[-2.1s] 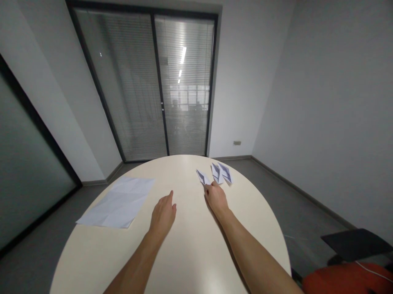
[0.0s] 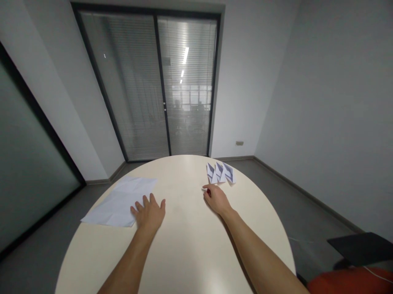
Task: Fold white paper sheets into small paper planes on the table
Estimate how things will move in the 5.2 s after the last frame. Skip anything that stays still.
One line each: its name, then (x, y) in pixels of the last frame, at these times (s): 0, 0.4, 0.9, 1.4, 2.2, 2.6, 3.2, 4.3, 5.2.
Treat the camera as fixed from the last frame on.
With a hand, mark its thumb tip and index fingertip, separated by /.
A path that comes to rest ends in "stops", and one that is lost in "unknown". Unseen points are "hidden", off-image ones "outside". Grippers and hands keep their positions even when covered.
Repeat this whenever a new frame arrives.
white paper sheet: (122, 202) (154, 206) (181, 220) (193, 228) (191, 226) (186, 216) (188, 211) (180, 199) (180, 195)
left hand: (162, 200)/(150, 195) (184, 207)/(185, 201) (188, 212)/(190, 201) (189, 215)/(189, 200) unknown
right hand: (207, 192)/(203, 188) (202, 194)/(199, 189) (197, 202)/(193, 194) (191, 206)/(186, 196) (192, 206)/(192, 193) (187, 215)/(183, 200) (192, 207)/(187, 200) (190, 209)/(187, 197) (189, 218)/(185, 210)

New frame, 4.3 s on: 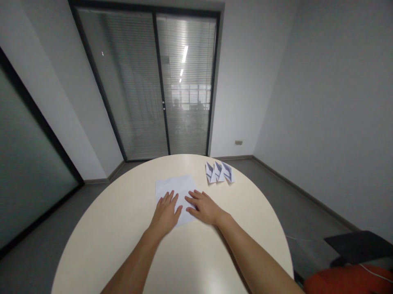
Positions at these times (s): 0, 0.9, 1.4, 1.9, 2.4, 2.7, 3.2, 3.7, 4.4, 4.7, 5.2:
left hand: (179, 206)/(177, 195) (177, 204)/(175, 196) (184, 213)/(184, 206) (175, 207)/(179, 206) (170, 196)/(171, 196) (169, 194)/(169, 192) (163, 191)/(162, 187) (160, 188)/(158, 183) (166, 194)/(160, 187) (162, 197)/(159, 188) (158, 199)/(157, 191)
right hand: (188, 210)/(185, 198) (187, 218)/(183, 211) (188, 207)/(189, 210) (195, 202)/(194, 204) (196, 193)/(196, 188) (198, 192)/(198, 187) (198, 191)/(198, 186) (197, 193)/(198, 182) (199, 191)/(200, 182) (198, 192)/(200, 182) (198, 194)/(198, 187)

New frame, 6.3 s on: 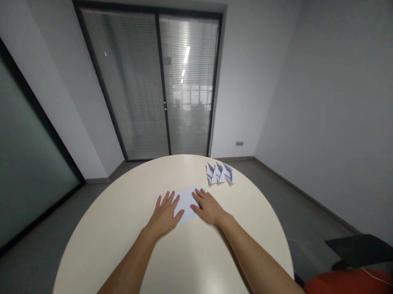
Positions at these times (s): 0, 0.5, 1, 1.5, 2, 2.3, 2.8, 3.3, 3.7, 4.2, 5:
white paper sheet: (186, 205) (186, 203) (185, 200) (185, 198) (183, 192) (187, 193) (183, 197) (186, 192) (188, 191) (188, 196) (181, 197)
left hand: (183, 211)/(180, 197) (186, 215)/(187, 202) (186, 213)/(188, 205) (172, 193)/(175, 191) (165, 190)/(169, 188) (163, 191)/(170, 186) (167, 203)/(176, 196) (167, 197)/(172, 192) (169, 189)/(168, 189) (173, 198)/(169, 189) (173, 205)/(176, 198)
right hand: (191, 206)/(192, 193) (190, 214)/(191, 195) (191, 213)/(189, 201) (196, 199)/(193, 195) (203, 188)/(200, 185) (207, 187)/(203, 185) (204, 196)/(197, 193) (205, 187)/(201, 186) (209, 180)/(212, 175) (202, 186)/(206, 173) (189, 210)/(187, 202)

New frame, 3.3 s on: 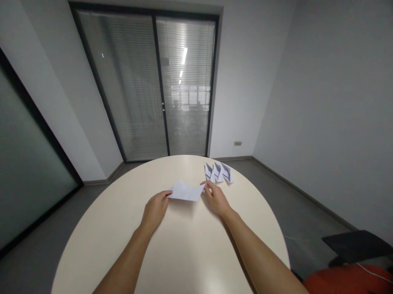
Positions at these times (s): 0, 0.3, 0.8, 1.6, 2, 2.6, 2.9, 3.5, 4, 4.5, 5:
white paper sheet: (186, 192) (188, 191) (188, 197) (181, 197) (185, 204) (185, 201) (186, 207) (187, 208) (188, 208) (180, 204) (184, 203)
left hand: (167, 198)/(172, 193) (169, 190)/(168, 189) (173, 198)/(168, 190) (174, 205)/(176, 199) (182, 207)/(186, 207) (180, 208)/(182, 197) (179, 205)/(182, 199) (178, 202)/(179, 200) (182, 207)/(182, 197) (175, 202)/(172, 194) (184, 210)/(183, 198)
right hand: (205, 186)/(200, 186) (209, 180)/(211, 175) (202, 186)/(206, 173) (189, 210)/(187, 202) (200, 203)/(191, 202) (184, 213)/(179, 197) (190, 209)/(188, 193) (185, 217)/(182, 196) (189, 208)/(193, 193) (187, 220)/(184, 201) (189, 210)/(190, 194)

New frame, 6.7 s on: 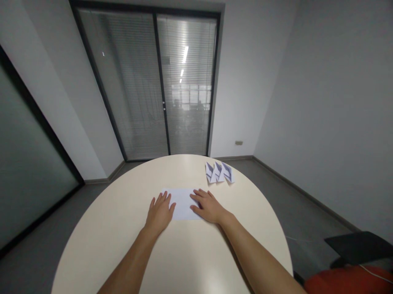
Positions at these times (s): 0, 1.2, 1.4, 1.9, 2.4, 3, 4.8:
left hand: (174, 204)/(172, 195) (182, 212)/(181, 198) (182, 213)/(184, 201) (187, 218)/(188, 208) (184, 214)/(187, 209) (181, 213)/(184, 205) (189, 219)/(191, 205)
right hand: (192, 208)/(190, 195) (190, 226)/(185, 203) (191, 224)/(186, 206) (193, 220)/(192, 213) (193, 204)/(196, 208) (195, 199)/(191, 194) unknown

